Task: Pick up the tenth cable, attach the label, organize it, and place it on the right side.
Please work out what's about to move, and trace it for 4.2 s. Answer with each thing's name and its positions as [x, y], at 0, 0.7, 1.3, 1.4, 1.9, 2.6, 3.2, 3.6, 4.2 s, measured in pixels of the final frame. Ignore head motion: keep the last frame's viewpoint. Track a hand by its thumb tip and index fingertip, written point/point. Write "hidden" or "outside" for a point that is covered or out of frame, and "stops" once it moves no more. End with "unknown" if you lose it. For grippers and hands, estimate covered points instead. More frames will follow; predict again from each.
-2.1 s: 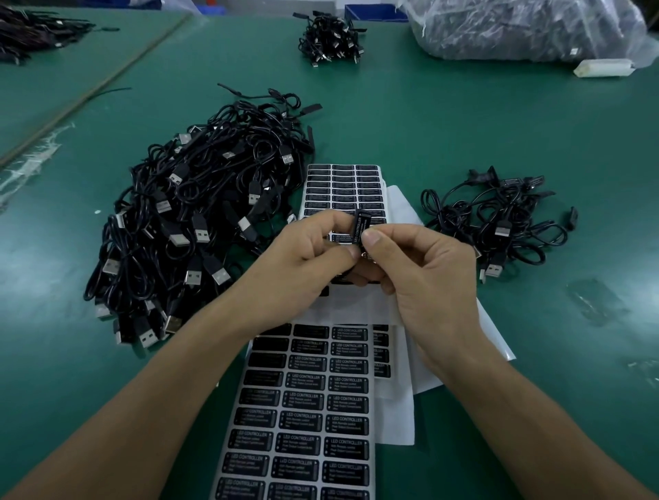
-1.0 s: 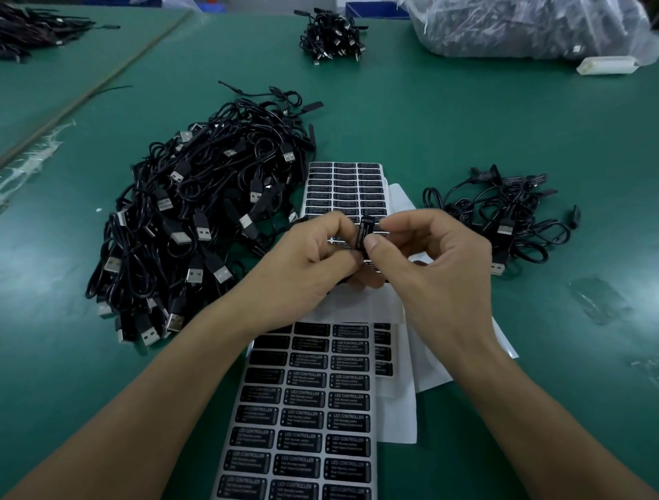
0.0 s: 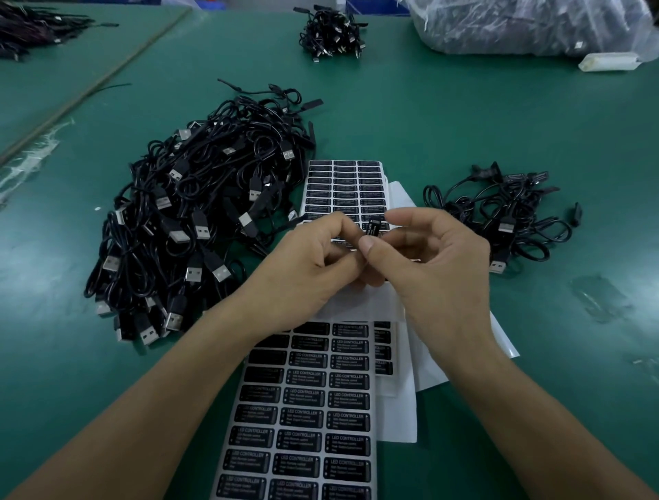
black USB cable: [360, 247] [367, 246] [371, 239] [370, 240] [366, 229] [363, 230] [341, 226] [343, 224] [346, 219]
small black printed label: [373, 229] [376, 236] [381, 226] [382, 224] [377, 219] [394, 219] [384, 234] [377, 226] [380, 221]
left hand: [368, 255]/[366, 259] [375, 254]/[374, 251] [366, 247]/[376, 249] [367, 244]/[375, 247] [361, 239]/[372, 243] [355, 235]/[373, 237] [372, 247]/[369, 239] [357, 232]/[363, 246] [356, 225]/[361, 231]
right hand: [361, 239]/[384, 216] [377, 224]/[377, 222] [388, 226]/[385, 213] [390, 229]/[389, 207] [370, 234]/[373, 222] [390, 226]/[394, 217] [374, 242]/[379, 233] [367, 241]/[393, 190] [376, 230]/[372, 237]

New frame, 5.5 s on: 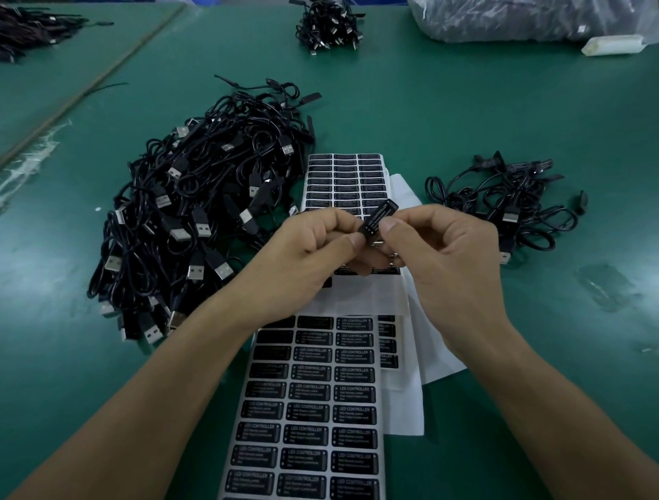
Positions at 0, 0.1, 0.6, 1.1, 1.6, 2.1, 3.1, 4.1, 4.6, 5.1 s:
black USB cable: [362, 235] [363, 235] [363, 238] [363, 239] [364, 238] [365, 240] [367, 234] [365, 238] [344, 225] [375, 225]
small black printed label: [378, 218] [379, 217] [377, 219] [375, 220] [375, 220] [376, 222] [376, 223] [370, 232] [347, 170] [269, 137]
left hand: [359, 238]/[375, 244] [359, 238]/[372, 244] [362, 242]/[371, 246] [361, 242]/[368, 246] [361, 243]/[371, 247] [362, 246]/[373, 248] [366, 241]/[366, 252] [377, 243]/[370, 253] [352, 182]/[357, 173] [198, 116]/[259, 130]
right hand: [384, 223]/[380, 232] [381, 222]/[379, 232] [380, 220]/[374, 229] [377, 222]/[370, 229] [379, 221]/[373, 231] [378, 221]/[373, 230] [372, 230]/[371, 236] [373, 219]/[374, 219] [317, 275]/[317, 235] [372, 217]/[360, 211]

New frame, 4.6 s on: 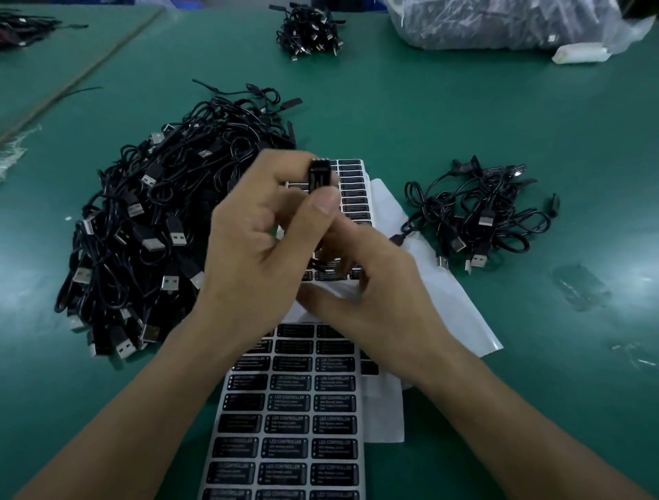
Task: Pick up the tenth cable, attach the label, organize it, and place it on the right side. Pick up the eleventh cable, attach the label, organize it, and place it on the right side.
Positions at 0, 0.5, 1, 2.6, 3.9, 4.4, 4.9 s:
black USB cable: [320, 232] [351, 232] [464, 209] hidden hidden hidden hidden
black USB cable: hidden hidden hidden [368, 261] [291, 205] [320, 231] [315, 218]
small black printed label: [320, 177] [241, 145] hidden hidden hidden hidden hidden
left hand: [325, 189]/[330, 180] [166, 123]/[230, 138] [171, 140]/[197, 157] [397, 298]/[401, 281] [308, 195]/[323, 207] [339, 233]/[346, 212] [331, 216]/[324, 241]
right hand: [296, 283]/[295, 242] [347, 224]/[335, 218] [467, 195]/[497, 179] [348, 272]/[324, 256] [389, 202]/[384, 201] [363, 227]/[366, 224] [330, 267]/[360, 219]

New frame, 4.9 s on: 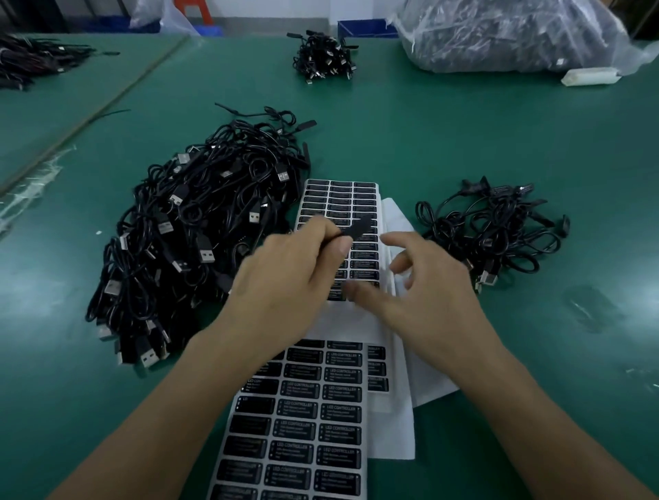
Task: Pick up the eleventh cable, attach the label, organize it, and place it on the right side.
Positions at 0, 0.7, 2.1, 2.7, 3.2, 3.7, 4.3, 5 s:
black USB cable: [332, 237] [331, 235] [333, 252] [310, 247] [298, 242] [298, 243] [305, 248] [336, 243]
small black printed label: hidden hidden [365, 287] [369, 283] [358, 268] [355, 259] [358, 263] [363, 241]
sheet of black labels: [339, 254] [339, 254] [342, 239] [343, 243] [342, 256] stops
left hand: [347, 236]/[339, 258] [339, 236]/[336, 264] [383, 294]/[346, 273] [346, 277]/[319, 259] [332, 267]/[305, 249] [344, 259]/[312, 247] [346, 277]/[314, 250] [339, 246]/[358, 264]
right hand: [345, 284]/[373, 238] [328, 312]/[363, 289] [366, 281]/[395, 272] [377, 282]/[397, 269] [355, 288]/[366, 269] [360, 266]/[356, 275] [360, 256]/[361, 258] [376, 246]/[366, 245]

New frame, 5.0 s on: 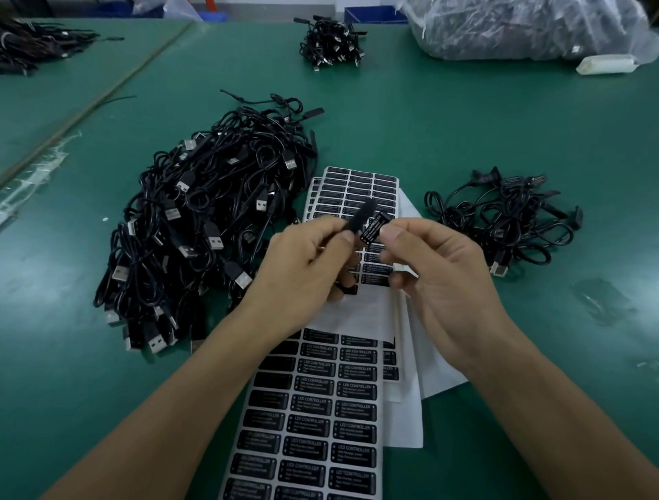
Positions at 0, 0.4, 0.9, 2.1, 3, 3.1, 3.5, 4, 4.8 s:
black USB cable: [345, 231] [362, 248] [361, 253] [360, 269] stops
left hand: [348, 234]/[367, 253] [370, 251]/[380, 272] [365, 253]/[383, 272] [364, 250]/[386, 267] [370, 253]/[388, 267] [370, 252]/[388, 268] [371, 252]/[393, 266] [373, 252]/[390, 272] [370, 252]/[387, 271]

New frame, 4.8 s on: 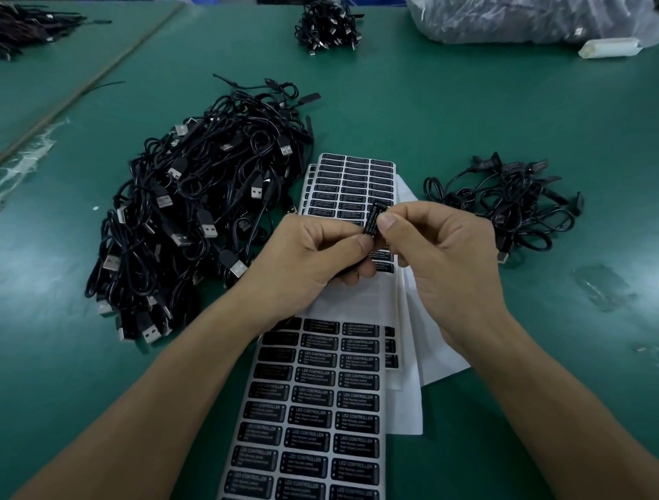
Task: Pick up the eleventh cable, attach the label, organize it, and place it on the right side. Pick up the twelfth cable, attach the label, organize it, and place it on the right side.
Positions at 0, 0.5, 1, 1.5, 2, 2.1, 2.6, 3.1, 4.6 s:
black USB cable: [358, 260] [357, 261] [356, 260] [354, 260] [355, 240] [350, 237] [305, 218] [320, 216] [497, 204]
small black printed label: [375, 219] [374, 220] [372, 220] [373, 216] [373, 228] [378, 224] [311, 113] [233, 125] hidden
left hand: [367, 240]/[384, 258] [368, 240]/[385, 260] [362, 240]/[381, 260] [358, 238]/[372, 259] [367, 236]/[372, 261] [374, 231]/[379, 253] [306, 138]/[334, 144] [253, 123]/[263, 140] [222, 114]/[239, 105]
right hand: [379, 215]/[374, 227] [379, 216]/[376, 226] [377, 219]/[376, 224] [367, 220]/[396, 212] [376, 214]/[377, 215] [387, 205]/[380, 219] [296, 292]/[301, 271] [320, 266]/[321, 275] [359, 246]/[362, 249]

